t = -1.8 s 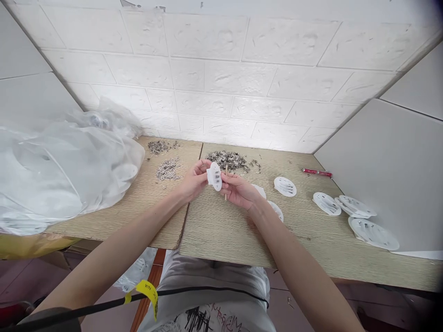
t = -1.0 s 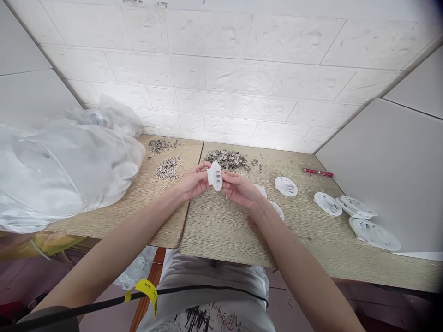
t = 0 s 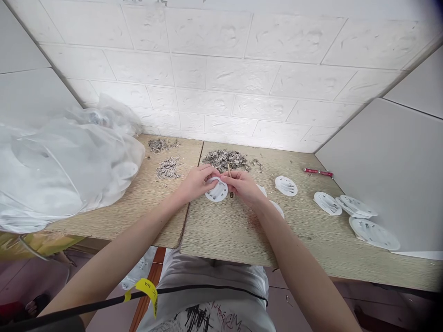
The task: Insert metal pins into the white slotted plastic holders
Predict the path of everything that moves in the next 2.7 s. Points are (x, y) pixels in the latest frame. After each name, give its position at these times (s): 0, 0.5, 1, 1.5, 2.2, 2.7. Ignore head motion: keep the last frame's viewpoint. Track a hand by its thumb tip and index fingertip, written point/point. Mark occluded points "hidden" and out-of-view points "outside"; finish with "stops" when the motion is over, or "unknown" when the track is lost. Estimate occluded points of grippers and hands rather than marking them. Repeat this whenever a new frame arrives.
white slotted plastic holder: (217, 190) (212, 197) (207, 203) (206, 204) (210, 181) (213, 170)
left hand: (218, 182)/(221, 179) (211, 190)/(213, 194) (208, 196)/(209, 199) (208, 197)/(208, 197) (213, 172)/(209, 174) (211, 171)/(212, 169)
right hand: (219, 177)/(222, 182) (226, 171)/(227, 174) (225, 172)/(226, 175) (224, 173)/(224, 177) (218, 174)/(221, 177) (223, 175)/(220, 178)

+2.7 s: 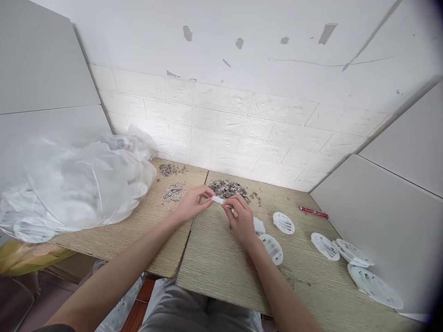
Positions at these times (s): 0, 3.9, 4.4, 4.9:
white slotted plastic holder: (217, 199) (214, 222) stops
left hand: (215, 200)/(216, 197) (217, 215)/(218, 214) stops

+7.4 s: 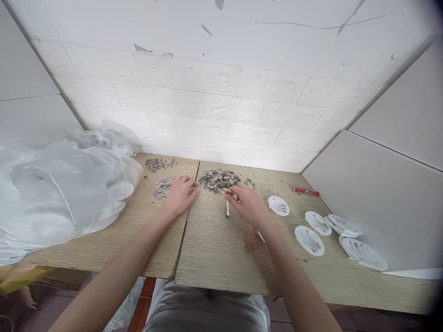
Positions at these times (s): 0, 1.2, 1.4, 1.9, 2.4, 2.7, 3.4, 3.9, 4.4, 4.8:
white slotted plastic holder: hidden (242, 215) (241, 207) (243, 188) (221, 197) (217, 190) (210, 196) (213, 200) (216, 200) (217, 203)
thin wooden stick tool: hidden hidden hidden hidden (237, 181) (235, 190) (232, 193) (235, 189) (241, 189) (238, 186)
left hand: (194, 188)/(197, 189) (207, 198)/(214, 191) (209, 198)/(216, 187) (214, 200)/(215, 176) (225, 199)/(224, 198) (218, 192)/(217, 191) (215, 189)/(213, 189) (218, 196)/(213, 186) (219, 198)/(214, 191) (219, 196)/(215, 190)
right hand: (227, 195)/(226, 199) (237, 215)/(237, 208) (238, 206)/(235, 200) (242, 186)/(237, 180) (232, 185)/(225, 181) (234, 192)/(230, 192) (232, 193)/(228, 194) (235, 190)/(233, 193) (228, 189)/(228, 190) (225, 192)/(226, 191)

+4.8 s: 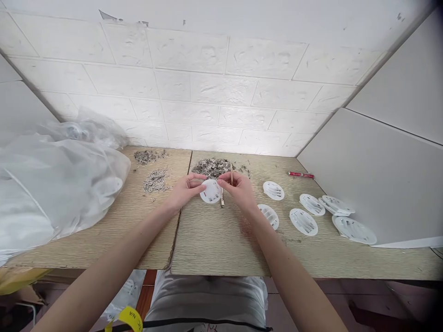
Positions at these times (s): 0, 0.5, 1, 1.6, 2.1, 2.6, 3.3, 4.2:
white slotted plastic holder: (210, 192) (208, 196) (209, 197) (207, 201) stops
thin wooden stick tool: (231, 173) (225, 186) (223, 189) (222, 190) (221, 188) stops
left hand: (212, 185)/(208, 179) (211, 185)/(211, 187) (212, 186)/(212, 187) (213, 190)/(213, 191) stops
right hand: (217, 180)/(219, 180) (216, 187)/(211, 186) (214, 189)/(210, 188) (211, 191)/(210, 193) (211, 191)/(212, 193) (212, 188)/(214, 193) (214, 187)/(214, 192) (210, 188)/(213, 192)

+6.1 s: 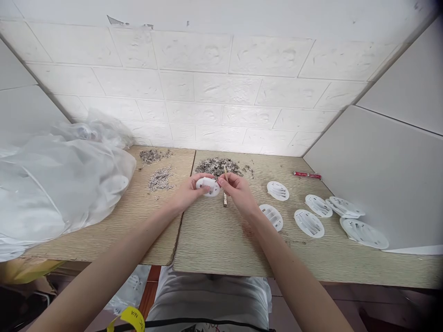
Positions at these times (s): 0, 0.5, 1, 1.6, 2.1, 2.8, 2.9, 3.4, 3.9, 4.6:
thin wooden stick tool: (226, 175) (228, 184) (228, 188) (228, 187) (233, 181) (229, 178) (233, 178) (230, 181) (233, 179) (225, 187)
left hand: (215, 188)/(214, 178) (206, 186)/(214, 188) (204, 185)/(213, 185) (205, 185)/(213, 186) (206, 185)/(213, 188) (208, 182)/(211, 178) (211, 182)/(210, 178) (214, 184)/(215, 180) (217, 194)/(218, 180) (216, 185)/(213, 188)
right hand: (218, 178)/(220, 185) (213, 186)/(213, 186) (214, 186)/(212, 188) (213, 186)/(211, 189) (220, 180)/(220, 179) (219, 180)/(216, 179) (222, 177)/(220, 177) (220, 180)/(217, 179) (221, 179)/(219, 181) (214, 185)/(215, 188)

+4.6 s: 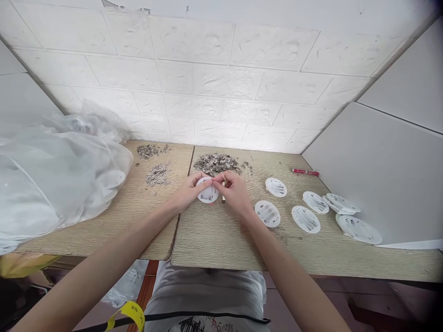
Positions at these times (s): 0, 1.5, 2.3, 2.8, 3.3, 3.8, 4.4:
white slotted plastic holder: (208, 190) (205, 191) (210, 175) (205, 177) (206, 179) stops
left hand: (214, 180)/(211, 184) (212, 184)/(208, 184) (206, 170)/(212, 172) (203, 167)/(209, 177) (206, 169)/(208, 179) (205, 167)/(209, 178) (208, 171)/(208, 179)
right hand: (212, 181)/(213, 184) (210, 179)/(211, 178) (220, 171)/(217, 173) (213, 183)/(208, 189) (212, 185)/(206, 189) (215, 182)/(209, 184) (214, 184)/(210, 186)

